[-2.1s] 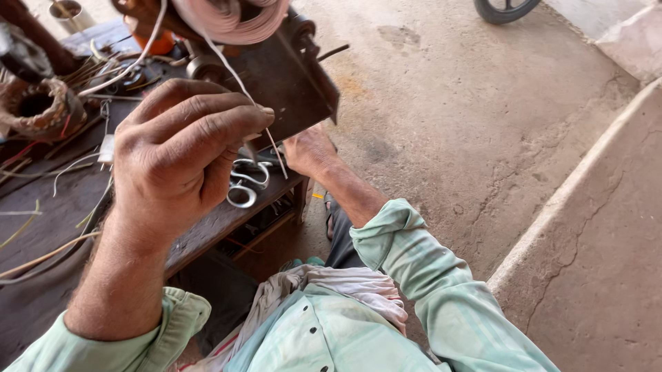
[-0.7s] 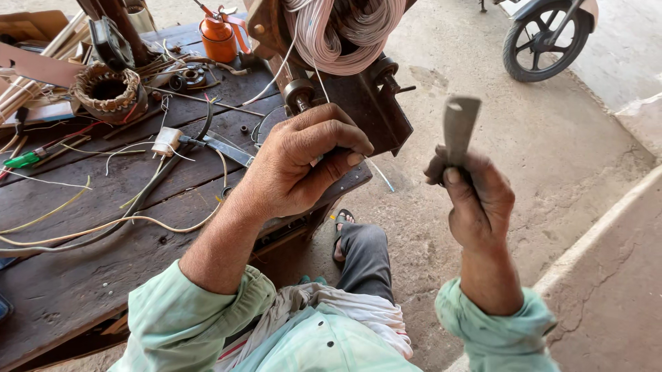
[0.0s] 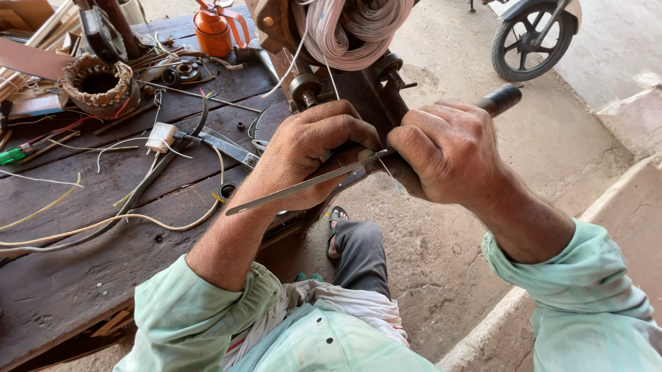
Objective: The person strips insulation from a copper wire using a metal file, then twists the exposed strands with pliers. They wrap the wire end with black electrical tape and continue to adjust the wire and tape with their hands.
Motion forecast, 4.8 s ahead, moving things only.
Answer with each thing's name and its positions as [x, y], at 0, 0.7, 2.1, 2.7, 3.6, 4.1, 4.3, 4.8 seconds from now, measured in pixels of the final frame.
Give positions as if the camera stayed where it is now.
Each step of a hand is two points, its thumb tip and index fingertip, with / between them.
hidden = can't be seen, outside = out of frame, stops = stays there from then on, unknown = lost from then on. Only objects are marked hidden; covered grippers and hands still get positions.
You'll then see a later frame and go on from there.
flat metal file blade with black taped handle: [378, 156] [359, 151] [449, 119] [408, 133] [469, 167] [384, 146] [365, 140] [365, 137]
white insulated copper lead wire: [362, 139] [361, 139] [357, 140] [371, 142] [370, 129] [361, 119] stops
left hand: [370, 155]/[369, 144] [361, 153]/[369, 141] [365, 156]/[371, 146] [373, 148]/[379, 140] [374, 136]/[376, 129] [366, 143]/[375, 121] [366, 140]/[371, 126] [366, 139]/[372, 131]
right hand: [369, 163]/[399, 142] [351, 162]/[388, 147] [396, 132]/[423, 146] [384, 163]/[378, 163] [476, 183]/[451, 166] [389, 155]/[396, 126] [369, 152]/[395, 116] [376, 154]/[389, 139]

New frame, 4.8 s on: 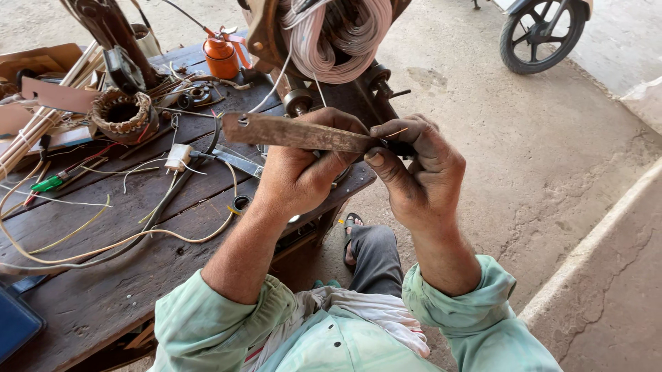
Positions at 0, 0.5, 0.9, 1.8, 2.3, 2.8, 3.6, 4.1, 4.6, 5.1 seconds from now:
flat metal file blade with black taped handle: [357, 143] [382, 147] [413, 143] [403, 137] [481, 180] [399, 179] [434, 180] [454, 129] [466, 182] [455, 197]
white insulated copper lead wire: [352, 130] [353, 132] [356, 139] [359, 140] [360, 144] [349, 143] [352, 145] [349, 143] [352, 147] [352, 148]
left hand: [357, 145]/[363, 137] [362, 143]/[360, 139] [368, 147]/[366, 141] [363, 150]/[370, 140] [363, 151]/[369, 146] [357, 157]/[367, 148] [357, 159]/[365, 154] [354, 166]/[364, 157] stops
right hand: [369, 158]/[380, 143] [393, 176]/[408, 139] [415, 152]/[407, 141] [391, 168]/[399, 127] [435, 187]/[461, 143] [386, 194]/[396, 164] [421, 184]/[421, 156] [380, 185]/[402, 157] [417, 203]/[442, 176] [416, 209]/[433, 190]

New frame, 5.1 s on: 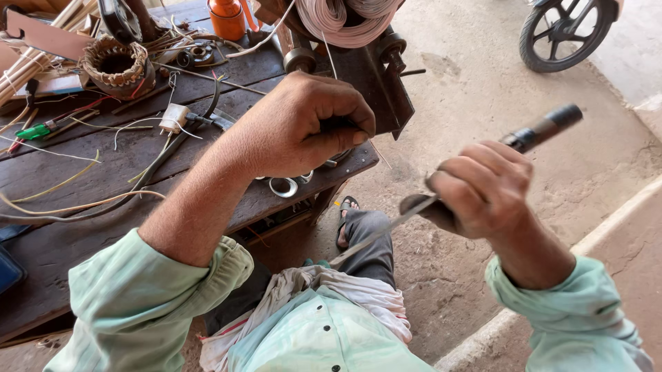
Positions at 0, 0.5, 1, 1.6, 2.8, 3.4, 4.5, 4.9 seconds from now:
flat metal file blade with black taped handle: [460, 184] [382, 143] [384, 123] [513, 112] [410, 147] [369, 110] [397, 82] [402, 85]
white insulated copper lead wire: [357, 119] [350, 111] [349, 97] [353, 108] [360, 117] [332, 81] [297, 82] [298, 68]
left hand: [360, 138]/[364, 129] [355, 129]/[358, 117] [356, 112]/[353, 107] [362, 119]/[359, 118] [363, 129]/[368, 121] [339, 113]/[344, 112] [257, 111]/[260, 99] [219, 102]/[244, 96]
right hand: [417, 193]/[438, 175] [360, 158]/[389, 147] [372, 138]/[381, 99] [523, 123]/[521, 95] [392, 162]/[412, 137] [338, 149]/[348, 106] [397, 97]/[408, 87] [402, 99]/[411, 87]

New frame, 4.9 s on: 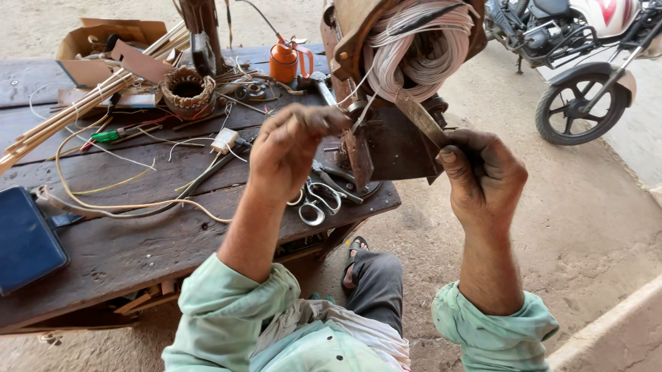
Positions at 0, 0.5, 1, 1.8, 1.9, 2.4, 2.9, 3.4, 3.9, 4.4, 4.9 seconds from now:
flat metal file blade with black taped handle: [443, 139] [476, 127] [450, 123] [486, 153] [487, 161] [453, 161] [430, 119] [422, 115] [480, 162] [405, 125] [416, 111]
white insulated copper lead wire: [357, 87] [419, 104] [411, 121] [409, 120] [410, 121] [405, 119] [415, 116] [414, 122] [421, 116] stops
left hand: [293, 134]/[314, 131] [395, 102]/[409, 90] [393, 117]/[402, 110] [404, 118]/[411, 115] [404, 119]/[410, 119] [401, 116]/[410, 108] [404, 111]/[411, 109] [399, 112]/[408, 106] [411, 115]/[418, 110] [404, 119]/[408, 113] [395, 120]/[407, 109]
right hand: [442, 151]/[450, 142] [473, 132]/[470, 118] [406, 144]/[440, 120] [427, 182]/[456, 161] [437, 182]/[468, 154] [412, 172]/[436, 164] [407, 131]/[409, 137] [407, 121]/[405, 136] [485, 180]/[463, 180] [397, 139]/[426, 122] [406, 122]/[426, 115]

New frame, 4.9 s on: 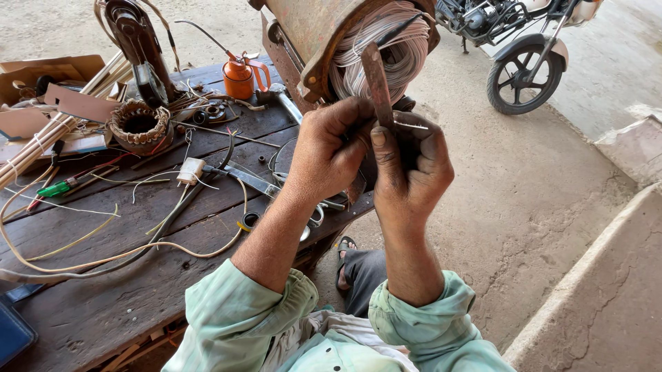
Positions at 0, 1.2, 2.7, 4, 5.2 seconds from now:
flat metal file blade with black taped handle: [385, 119] [398, 123] [491, 147] [450, 97] [401, 124]
white insulated copper lead wire: [393, 123] [395, 124] [383, 131] [370, 138] [369, 120]
left hand: [366, 130]/[376, 118] [377, 122]/[383, 114] [371, 126]/[377, 125] [364, 136]/[368, 132] [364, 124]/[364, 126]
right hand: [378, 131]/[396, 121] [395, 138]/[396, 131] [501, 152]/[482, 140] [392, 112]/[405, 121] [392, 152]/[392, 121]

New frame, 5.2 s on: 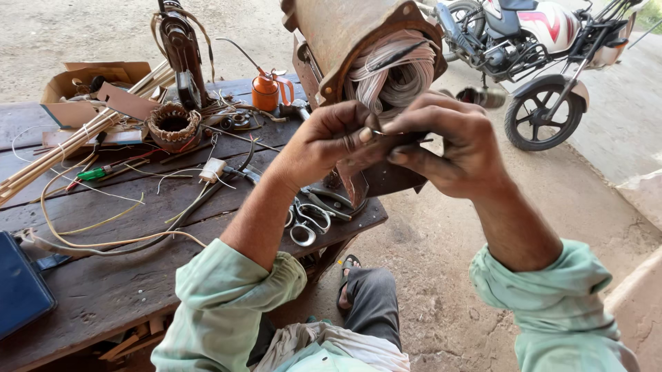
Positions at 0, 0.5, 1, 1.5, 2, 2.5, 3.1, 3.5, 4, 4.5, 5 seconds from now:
flat metal file blade with black taped handle: [403, 134] [408, 142] [416, 153] [430, 187] [412, 202] [437, 162] [407, 155] [328, 274] [280, 204] [284, 167] hidden
white insulated copper lead wire: [376, 131] [381, 132] [383, 142] [384, 144] [370, 134] [359, 124] [373, 129] hidden hidden hidden hidden
left hand: [372, 134]/[372, 136] [373, 144]/[372, 141] [378, 144]/[377, 140] [378, 148]/[379, 141] [362, 131]/[371, 131] [342, 117]/[366, 127] [371, 131]/[380, 130] [364, 143]/[373, 122] [289, 214]/[288, 196] [321, 200]/[323, 179] [363, 105]/[370, 130]
right hand: [394, 159]/[395, 131] [388, 156]/[396, 136] [409, 159]/[412, 135] [409, 176]/[433, 150] [397, 205]/[419, 180] [403, 173]/[413, 144] [379, 182]/[381, 149] [315, 292]/[314, 278] [223, 235]/[211, 217] [280, 225]/[272, 207] [383, 203]/[403, 185]

